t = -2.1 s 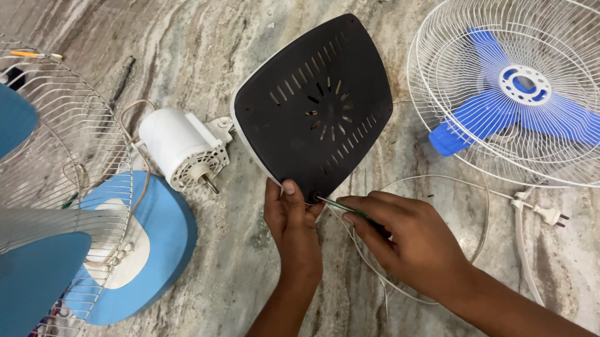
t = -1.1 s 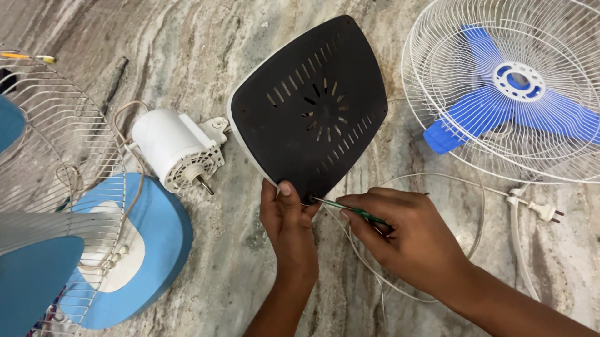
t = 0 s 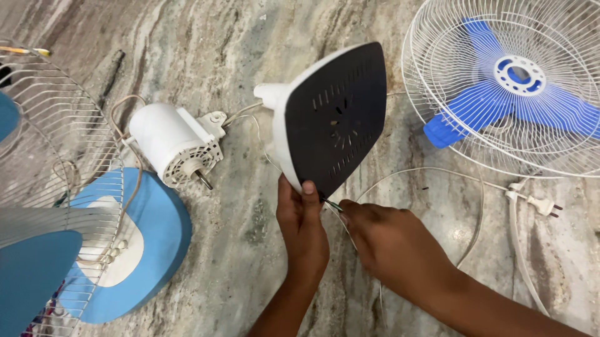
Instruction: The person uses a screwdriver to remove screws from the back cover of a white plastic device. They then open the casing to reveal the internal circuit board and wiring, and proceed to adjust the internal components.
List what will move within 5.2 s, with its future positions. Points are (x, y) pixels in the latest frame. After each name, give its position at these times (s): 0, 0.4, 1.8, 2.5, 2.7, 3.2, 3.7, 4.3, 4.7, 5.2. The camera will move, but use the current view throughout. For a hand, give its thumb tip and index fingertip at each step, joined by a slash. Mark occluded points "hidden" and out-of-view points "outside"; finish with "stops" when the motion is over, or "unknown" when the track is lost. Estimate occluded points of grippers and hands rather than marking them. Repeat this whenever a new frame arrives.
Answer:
green-handled screwdriver: (337, 207) (341, 207) (364, 211) (364, 212) (365, 211) (341, 205) (340, 207) (333, 198) (358, 210) (363, 212)
black vented cover plate: (337, 118) (337, 117) (318, 102) (321, 104) (321, 104) (333, 112) (337, 116) (330, 109) (322, 103) (320, 105)
white plastic fan base: (280, 124) (280, 125) (241, 120) (245, 123) (245, 123) (271, 125) (281, 123) (266, 123) (251, 121) (250, 122)
left hand: (306, 181)/(304, 159) (305, 180)/(303, 159) (290, 177)/(293, 157) (293, 175)/(298, 156) (292, 176)/(298, 157) (304, 182)/(297, 158) (308, 180)/(305, 159) (299, 175)/(299, 158) (293, 174)/(291, 153) (292, 174)/(293, 155)
right hand: (350, 225)/(341, 205) (351, 210)/(336, 227) (353, 218)/(336, 198) (354, 217)/(335, 195) (353, 216)/(338, 197) (349, 212)/(340, 218) (352, 211)/(340, 230) (366, 223)/(346, 191) (353, 217)/(339, 205) (348, 216)/(330, 198)

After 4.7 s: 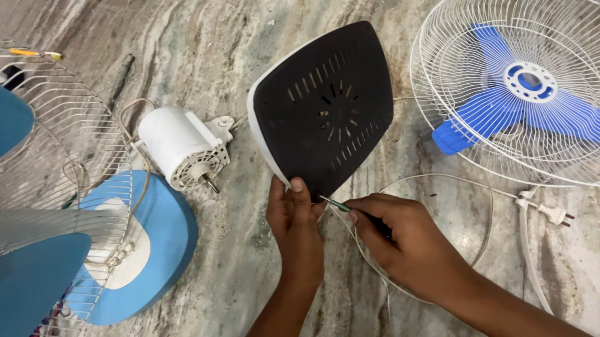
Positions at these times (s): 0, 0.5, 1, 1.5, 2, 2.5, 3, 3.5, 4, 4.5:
green-handled screwdriver: (361, 216) (367, 218) (345, 209) (335, 204) (345, 206) (363, 217) (357, 212) (343, 211) (336, 204) (351, 210)
black vented cover plate: (325, 109) (324, 111) (331, 113) (331, 112) (331, 111) (326, 108) (313, 100) (322, 108) (334, 115) (331, 110)
white plastic fan base: (255, 126) (254, 127) (264, 128) (266, 124) (262, 124) (252, 122) (233, 127) (246, 128) (268, 128) (260, 125)
left hand: (296, 179)/(294, 158) (295, 180)/(296, 160) (302, 183)/(298, 163) (299, 177)/(301, 159) (301, 176)/(303, 160) (295, 177)/(303, 162) (281, 176)/(295, 166) (291, 180)/(302, 164) (300, 180)/(301, 159) (297, 177)/(302, 159)
right hand: (357, 223)/(342, 210) (351, 223)/(333, 203) (349, 217)/(340, 222) (370, 228)/(350, 198) (358, 223)/(352, 211) (355, 227)/(353, 205) (352, 222)/(348, 201) (353, 222)/(341, 205) (360, 228)/(344, 206) (362, 224)/(346, 206)

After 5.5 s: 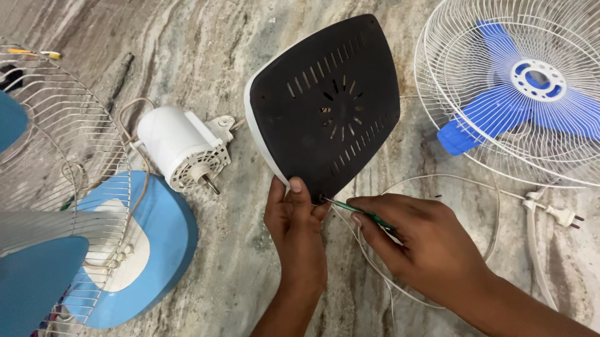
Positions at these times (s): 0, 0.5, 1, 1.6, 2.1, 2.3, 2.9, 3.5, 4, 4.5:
green-handled screwdriver: (365, 214) (367, 214) (374, 215) (372, 216) (345, 208) (375, 218) (369, 215) (367, 218) (366, 216) (359, 210)
white plastic fan base: (252, 124) (254, 125) (263, 124) (265, 128) (262, 128) (266, 126) (237, 119) (242, 118) (246, 121) (252, 122)
right hand: (363, 226)/(353, 206) (362, 221)/(351, 202) (362, 220)/(355, 214) (371, 235)/(352, 203) (362, 234)/(354, 210) (357, 231)/(355, 221) (365, 229)/(353, 204) (359, 229)/(346, 202) (361, 228)/(346, 200) (366, 229)/(350, 201)

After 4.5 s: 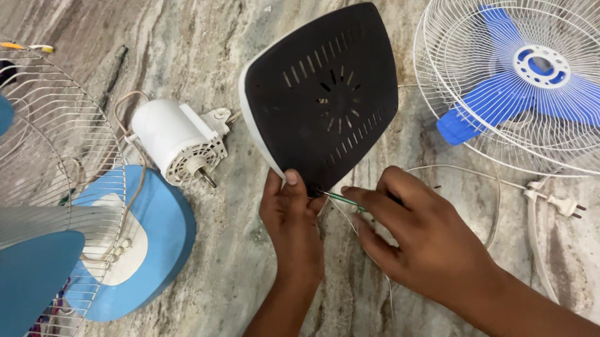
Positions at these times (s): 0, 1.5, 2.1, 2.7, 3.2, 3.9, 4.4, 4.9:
green-handled screwdriver: (356, 204) (354, 201) (349, 198) (360, 197) (398, 185) hidden hidden hidden
black vented cover plate: (323, 96) (318, 94) (316, 94) (316, 93) (337, 101) (349, 109) stops
white plastic fan base: (247, 114) (240, 114) (235, 113) (237, 112) (272, 118) (290, 122) stops
small screw with black foot: (315, 189) (312, 188) (310, 188) (311, 186) (330, 194) (345, 197) stops
left hand: (291, 170)/(297, 154) (283, 167)/(297, 154) (282, 169)/(294, 152) (283, 164)/(297, 155) (312, 172)/(302, 151) (327, 181)/(328, 161) stops
right hand: (363, 224)/(347, 195) (374, 217)/(354, 173) (373, 227)/(355, 211) (378, 209)/(394, 195) (378, 191)/(362, 174) (352, 214)/(353, 199) (354, 211)/(351, 193) (353, 215)/(345, 190)

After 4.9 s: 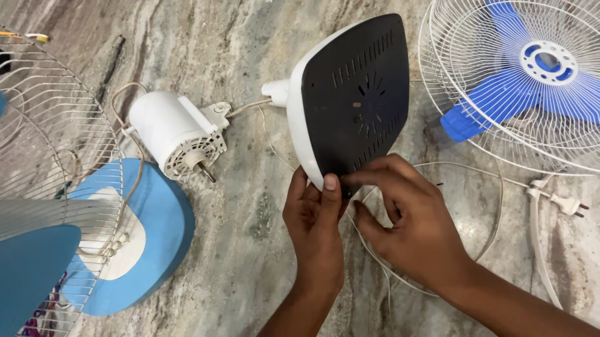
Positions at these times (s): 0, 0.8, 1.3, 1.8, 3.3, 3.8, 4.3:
black vented cover plate: (356, 102) (357, 104) (355, 102) (356, 102) (335, 99) (338, 108) (326, 112)
white plastic fan base: (296, 114) (297, 116) (296, 113) (296, 113) (269, 108) (277, 105) (254, 128)
left hand: (331, 176)/(328, 154) (333, 175)/(331, 153) (331, 176)/(327, 154) (332, 170)/(331, 151) (306, 164)/(298, 146) (304, 164)/(298, 146) (281, 172)/(295, 155)
right hand: (356, 211)/(348, 186) (353, 211)/(351, 185) (358, 213)/(348, 182) (351, 216)/(350, 182) (497, 129)/(484, 117) unknown

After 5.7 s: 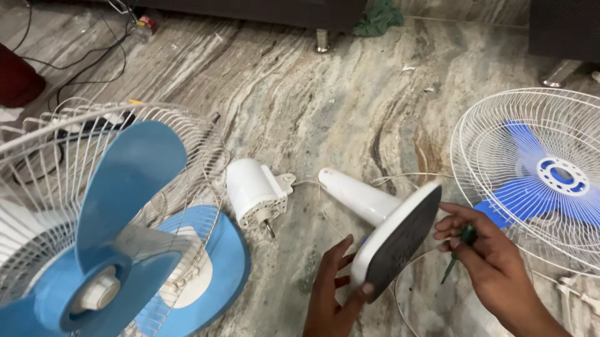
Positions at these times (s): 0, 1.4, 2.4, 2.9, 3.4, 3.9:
green-handled screwdriver: (461, 245) (428, 258) hidden hidden hidden hidden
black vented cover plate: (403, 242) (376, 240) (392, 276) (432, 271) (497, 252) (562, 213)
white plastic fan base: (380, 220) (344, 209) (380, 241) (371, 244) (369, 243) (350, 227)
left hand: (369, 281)/(349, 240) (319, 277)/(319, 250) (345, 280)/(348, 263) (338, 278)/(339, 251) (330, 274)/(322, 244) (286, 262)/(305, 256)
right hand: (455, 247)/(444, 209) (423, 266)/(424, 254) (421, 273)/(412, 280) (441, 261)/(422, 251) (486, 252)/(463, 243) (569, 226)/(534, 217)

